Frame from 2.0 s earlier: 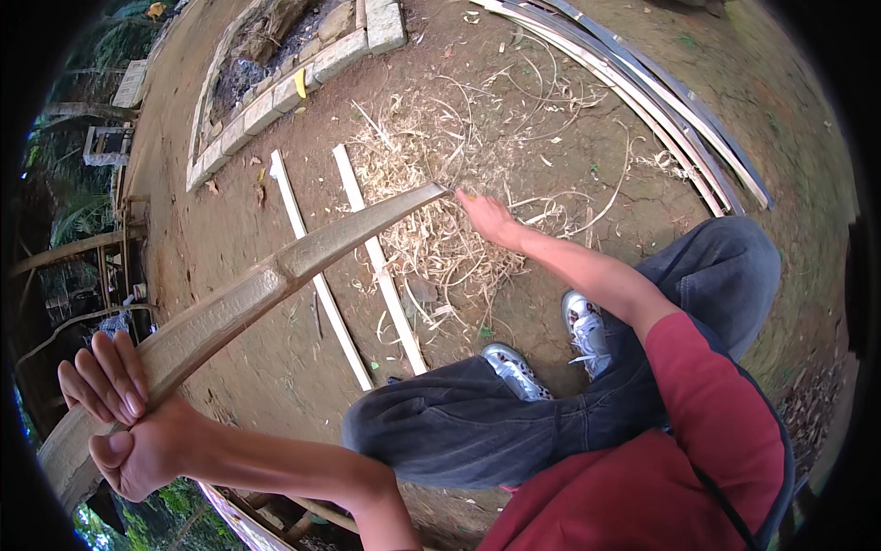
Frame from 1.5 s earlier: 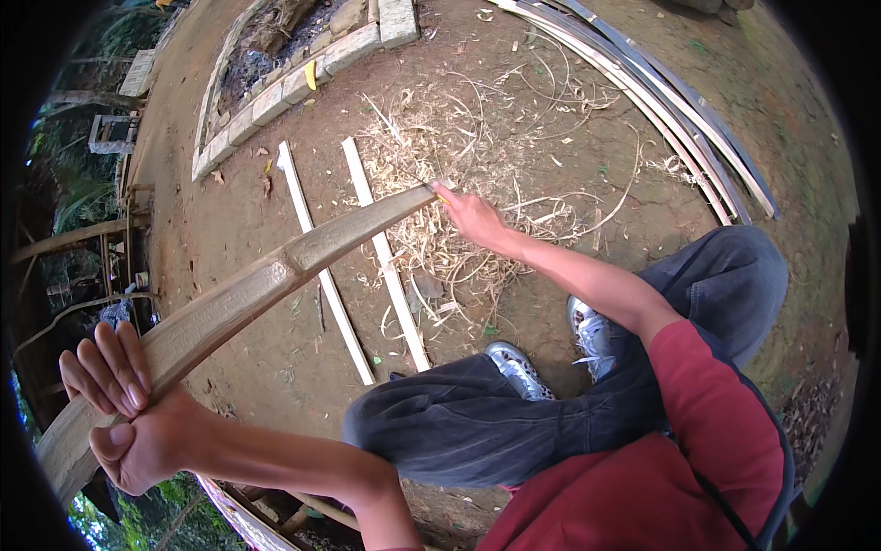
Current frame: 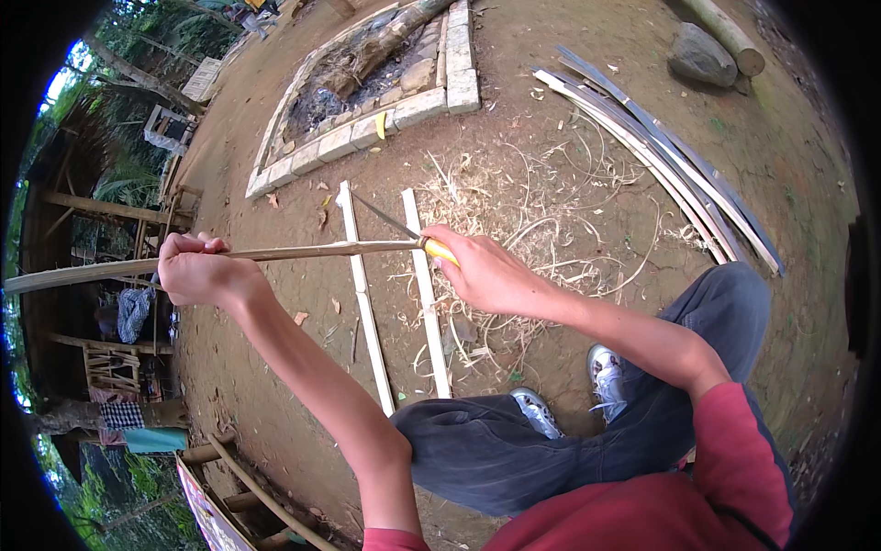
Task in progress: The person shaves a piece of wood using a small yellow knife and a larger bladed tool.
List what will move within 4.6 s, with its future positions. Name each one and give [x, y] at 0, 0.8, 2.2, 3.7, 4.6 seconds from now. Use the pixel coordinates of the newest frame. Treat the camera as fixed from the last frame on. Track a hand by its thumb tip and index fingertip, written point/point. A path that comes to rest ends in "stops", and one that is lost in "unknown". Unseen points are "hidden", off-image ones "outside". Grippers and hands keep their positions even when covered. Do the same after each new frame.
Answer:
long bamboo strip: [262, 255] [294, 246] [295, 247] [311, 249] [287, 243]
small yellow-handled knife: [420, 241] [409, 249] [448, 265] [474, 261] [502, 249]
left hand: [190, 241]/[191, 256] [189, 232]/[192, 260] [184, 234]/[193, 250] [207, 238]/[209, 250] [216, 228]/[213, 251]
right hand: [445, 260]/[432, 231] [441, 296]/[417, 250] [471, 277]/[457, 249] [495, 290]/[486, 264] [513, 273]/[504, 250]

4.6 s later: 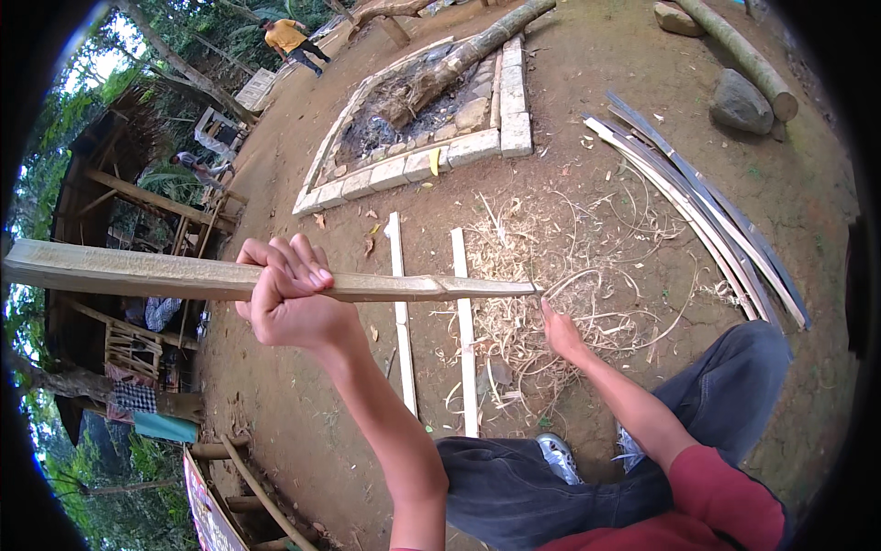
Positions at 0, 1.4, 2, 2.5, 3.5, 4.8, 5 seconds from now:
long bamboo strip: [351, 287] [365, 295] [374, 296] [336, 325] [345, 311] [446, 322] [494, 278]
small yellow-handled knife: [542, 302] [648, 243] [589, 274] stops
left hand: [281, 263]/[277, 284] [239, 280]/[237, 293] [218, 289]/[212, 289] [244, 331]/[242, 340] [261, 290]/[263, 307] [504, 129]/[489, 121] [560, 120]/[521, 107]
right hand: [549, 323]/[542, 300] [661, 247]/[661, 247] [658, 250]/[660, 223] [628, 239]/[613, 229] [591, 280]/[596, 260] [204, 337]/[191, 340] [238, 333]/[231, 337]

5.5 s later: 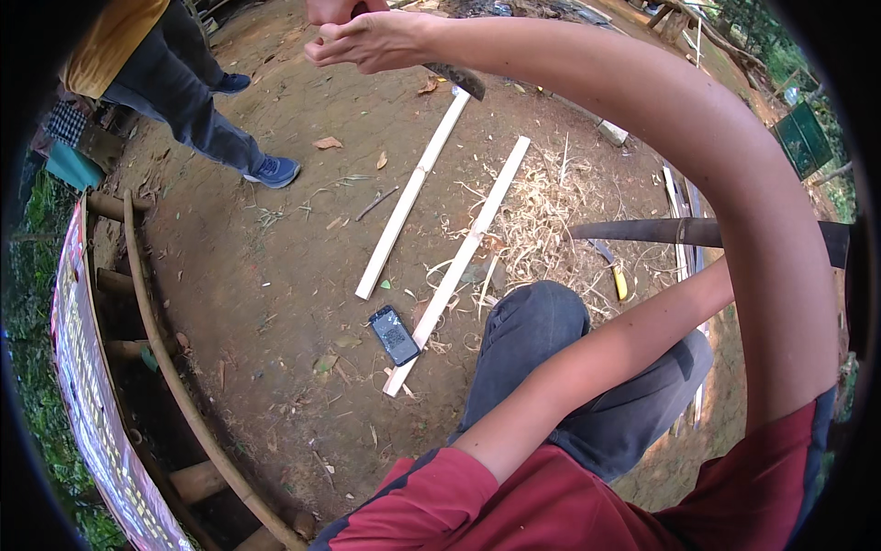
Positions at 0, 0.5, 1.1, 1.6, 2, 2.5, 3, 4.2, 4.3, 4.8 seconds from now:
long bamboo strip: [681, 231] [693, 220] [813, 205] [705, 118] [596, 74] [602, 106] [624, 138] [629, 158] [630, 162] [639, 171]
machete with reddish wooden handle: [438, 67] [358, 150] [515, 175] [743, 230] [816, 270] [620, 265] [633, 239] [655, 232] [660, 233] [690, 241]
left hand: [790, 230]/[785, 216] [800, 233]/[791, 224] [786, 232]/[781, 211] [753, 109]/[748, 107] outside [603, 31]/[596, 26] [638, 58]/[631, 53] [671, 108]/[660, 71] [675, 114]/[666, 77] [686, 138]/[678, 100]
right hand: [362, 54]/[357, 50] [334, 119]/[343, 111] [520, 143]/[527, 132] [804, 181]/[816, 157] [779, 300]/[788, 285] [596, 288]/[585, 290] [590, 275]/[580, 291] [604, 278]/[605, 267] [605, 279]/[607, 265] [614, 285]/[623, 264]

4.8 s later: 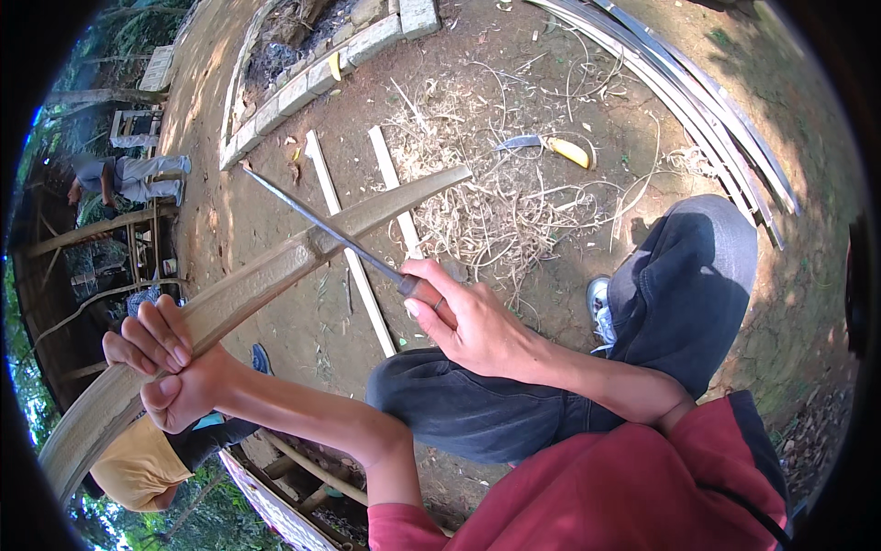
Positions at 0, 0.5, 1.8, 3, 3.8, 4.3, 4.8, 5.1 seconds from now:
long bamboo strip: [255, 282] [249, 300] [246, 229] [180, 223] [179, 179] [185, 197] [208, 205] [191, 206]
machete with reddish wooden handle: [358, 249] [317, 292] [304, 217] [331, 189] [329, 162] [268, 217] [278, 221] [328, 184]
left hand: [166, 383]/[145, 371] [168, 388]/[144, 374] [138, 337]/[116, 324] [33, 337]/[29, 270] unknown
right hand: [419, 315]/[411, 279] [403, 344]/[388, 295] [368, 287]/[372, 251] [387, 242]/[410, 248] [385, 214]/[412, 217] [346, 285]/[378, 273] [365, 257]/[387, 246] [390, 250]/[406, 240]

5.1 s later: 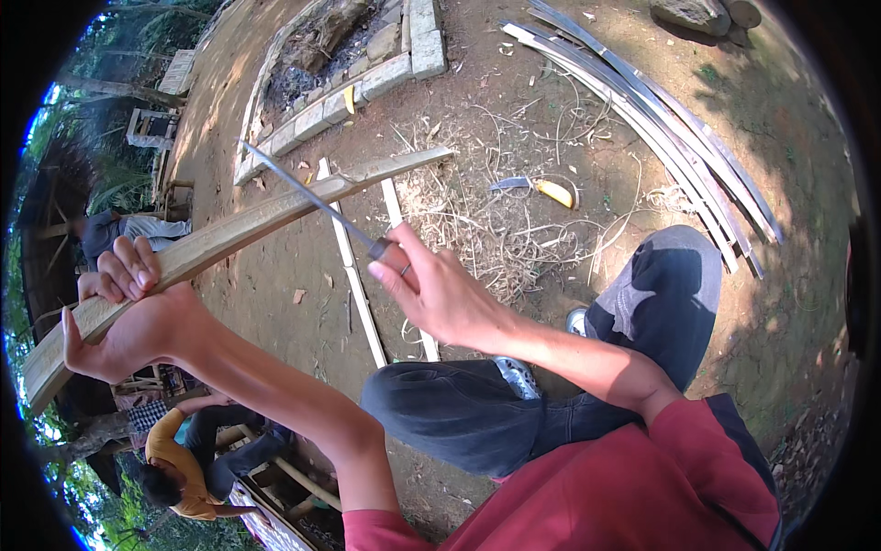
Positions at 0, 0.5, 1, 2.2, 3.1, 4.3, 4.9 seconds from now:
long bamboo strip: [241, 229] [230, 233] [235, 237] [251, 227] [238, 214] [213, 250] [219, 268]
machete with reddish wooden handle: [341, 220] [404, 210] [438, 228] [354, 208] [382, 193] [354, 217] [307, 257]
left hand: [68, 316]/[107, 301] [60, 333]/[109, 304] [68, 320]/[109, 314] [67, 319]/[91, 325] [53, 290]/[88, 300] [73, 317]/[105, 316] [85, 331]/[118, 331]
right hand: [385, 274]/[398, 267] [432, 245]/[446, 234] [473, 265]/[491, 265] [390, 245]/[410, 243] [417, 243]/[428, 227] [401, 270]/[381, 219] [389, 298]/[359, 255]

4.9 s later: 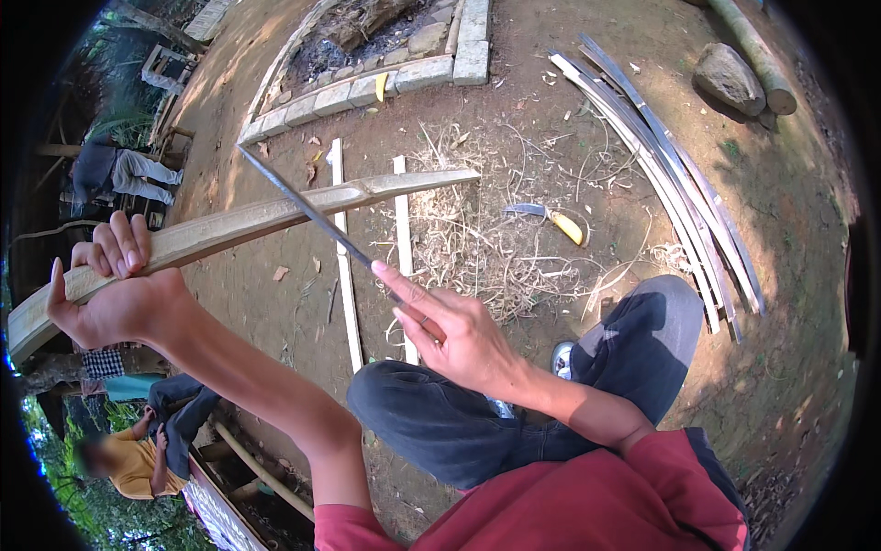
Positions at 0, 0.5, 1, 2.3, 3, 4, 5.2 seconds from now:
long bamboo strip: [241, 225] hidden hidden [222, 115] [204, 116] [153, 212] [121, 199]
machete with reddish wooden handle: [337, 237] [369, 106] [410, 96] [329, 158] [297, 173] [728, 290] [706, 243]
right hand: [415, 300]/[399, 248] [382, 150]/[380, 120] [418, 117]/[427, 102] [360, 225]/[352, 163] [346, 243]/[346, 167] [751, 380]/[749, 321] [756, 369]/[739, 299]

